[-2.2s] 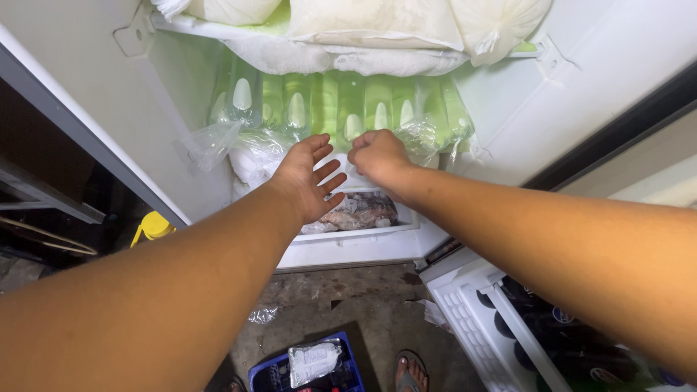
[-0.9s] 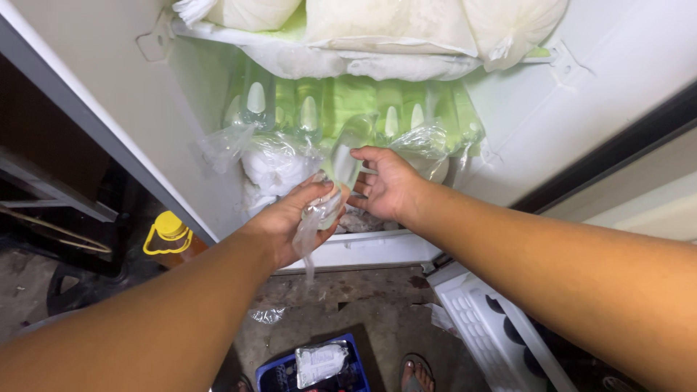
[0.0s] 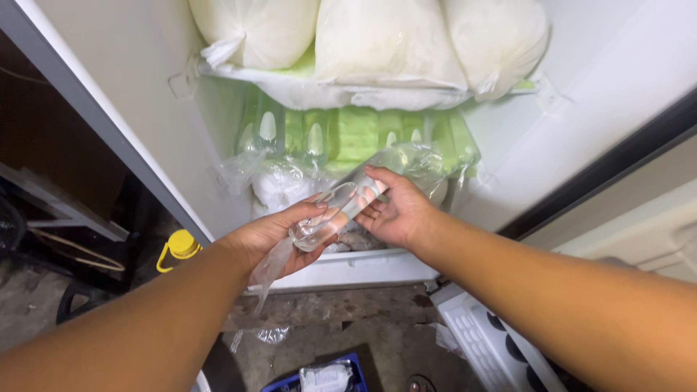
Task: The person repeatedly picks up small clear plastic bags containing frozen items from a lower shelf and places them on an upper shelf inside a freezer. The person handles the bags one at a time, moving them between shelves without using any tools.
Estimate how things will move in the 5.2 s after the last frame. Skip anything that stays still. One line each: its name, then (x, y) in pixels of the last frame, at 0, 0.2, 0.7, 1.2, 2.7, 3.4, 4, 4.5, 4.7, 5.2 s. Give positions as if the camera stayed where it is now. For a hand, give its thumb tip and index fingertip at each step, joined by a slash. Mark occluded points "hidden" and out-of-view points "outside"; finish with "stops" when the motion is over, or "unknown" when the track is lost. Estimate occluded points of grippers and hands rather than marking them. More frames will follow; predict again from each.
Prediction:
clear water-filled plastic bag: (359, 191) (365, 183) (399, 139) (444, 39) hidden hidden hidden hidden hidden hidden
left hand: (324, 207)/(332, 200) (323, 197)/(333, 189) (330, 144)/(349, 164) (333, 60)/(357, 98) unknown
right hand: (369, 168)/(366, 179) (381, 161)/(374, 166) (416, 123)/(404, 131) (452, 45)/(433, 63) unknown

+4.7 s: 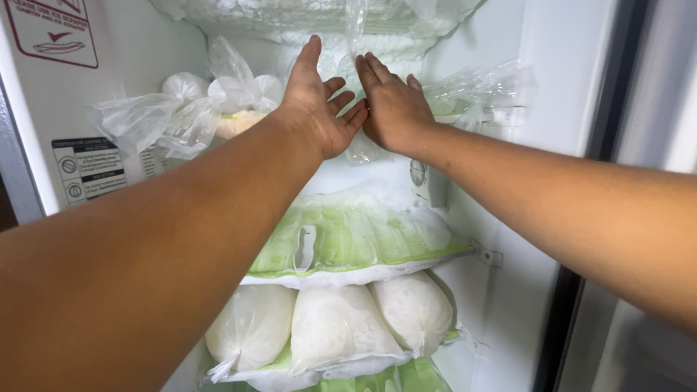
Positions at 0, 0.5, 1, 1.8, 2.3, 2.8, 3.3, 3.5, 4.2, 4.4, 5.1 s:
clear water-filled plastic bag: (353, 76) (345, 64) stops
left hand: (314, 37)/(342, 80) (311, 78)/(337, 98) (325, 185)/(348, 189) (347, 303)/(366, 304) (348, 383)/(367, 385) outside outside outside outside outside outside
right hand: (371, 112)/(363, 54) (367, 122)/(364, 63) (382, 198)/(371, 152) (384, 326)/(371, 292) outside/(386, 387) outside outside outside outside outside outside

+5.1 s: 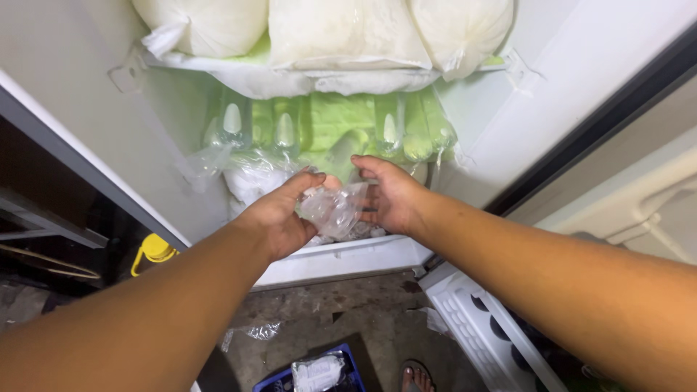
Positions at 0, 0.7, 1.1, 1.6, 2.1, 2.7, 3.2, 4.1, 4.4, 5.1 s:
clear water-filled plastic bag: (341, 174) (388, 127) outside outside hidden hidden hidden hidden hidden hidden
left hand: (318, 179)/(316, 171) (321, 138)/(345, 124) outside unknown
right hand: (355, 158)/(354, 174) (395, 115)/(392, 132) outside unknown

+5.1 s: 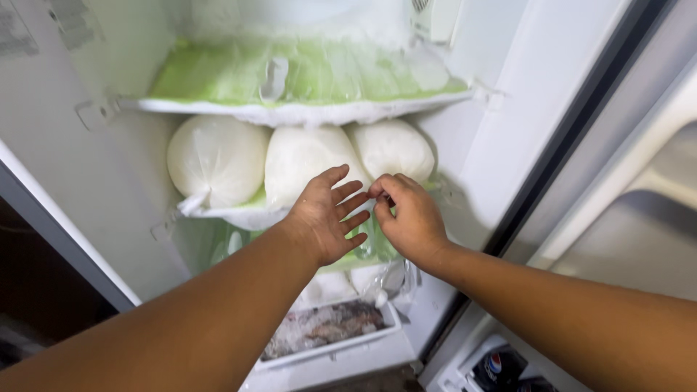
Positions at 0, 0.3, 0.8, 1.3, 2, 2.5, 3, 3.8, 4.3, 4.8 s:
clear water-filled plastic bag: (360, 229) (360, 229) (360, 229) (360, 229) (360, 229) (359, 241) (325, 259) (341, 261) (396, 148) outside
left hand: (344, 167)/(360, 184) (347, 197)/(362, 212) (344, 226)/(356, 239) (344, 229)/(354, 241) (344, 238)/(353, 248) (341, 249)/(341, 264) (323, 261)/(320, 268) (297, 273)/(312, 261) (310, 176)/(334, 165) outside
right hand: (381, 204)/(376, 195) (378, 227)/(374, 220) (380, 251)/(376, 245) (381, 262)/(375, 240) (389, 252)/(377, 239) (366, 263)/(372, 263) (344, 274)/(344, 279) (353, 244)/(353, 255) (392, 138)/(389, 144) outside

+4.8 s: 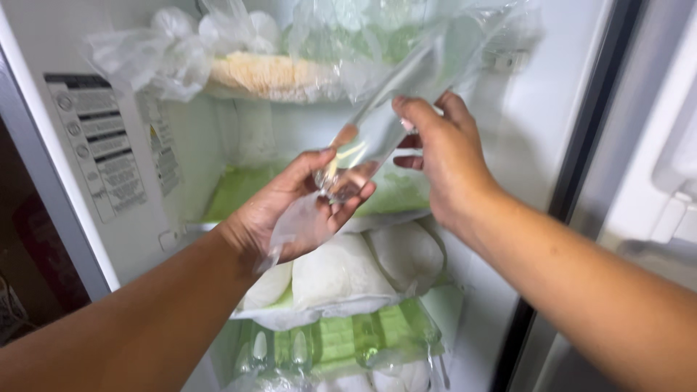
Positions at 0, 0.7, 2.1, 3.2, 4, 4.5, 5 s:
clear water-filled plastic bag: (397, 103) (444, 42) (414, 8) (437, 4) stops
left hand: (328, 152)/(356, 146) (426, 28)/(441, 40) outside/(414, 38) (367, 130)/(384, 142) (360, 291)/(374, 301) (366, 323)/(377, 333) (363, 340)/(373, 350)
right hand: (402, 102)/(410, 107) outside/(438, 15) (432, 72)/(440, 2) (402, 174)/(401, 131) (386, 325)/(381, 317) (389, 350)/(386, 342) (394, 370)/(391, 357)

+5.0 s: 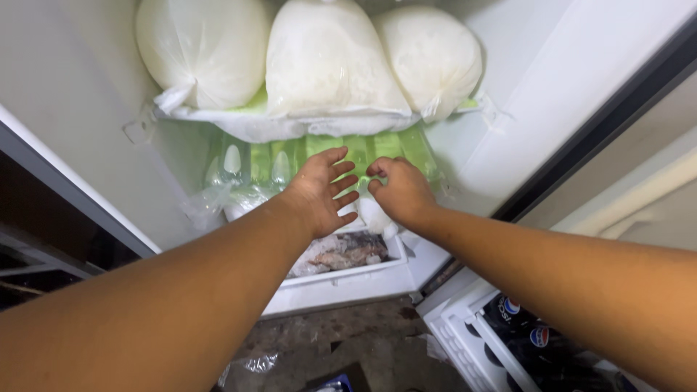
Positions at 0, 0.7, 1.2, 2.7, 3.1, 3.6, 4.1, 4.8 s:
clear water-filled plastic bag: (358, 156) (356, 165) (334, 194) outside hidden hidden hidden hidden
left hand: (344, 148)/(354, 164) (340, 179)/(323, 196) (325, 206)/(315, 202) outside unknown
right hand: (374, 184)/(372, 173) (361, 193)/(363, 195) (344, 212)/(344, 221) outside unknown

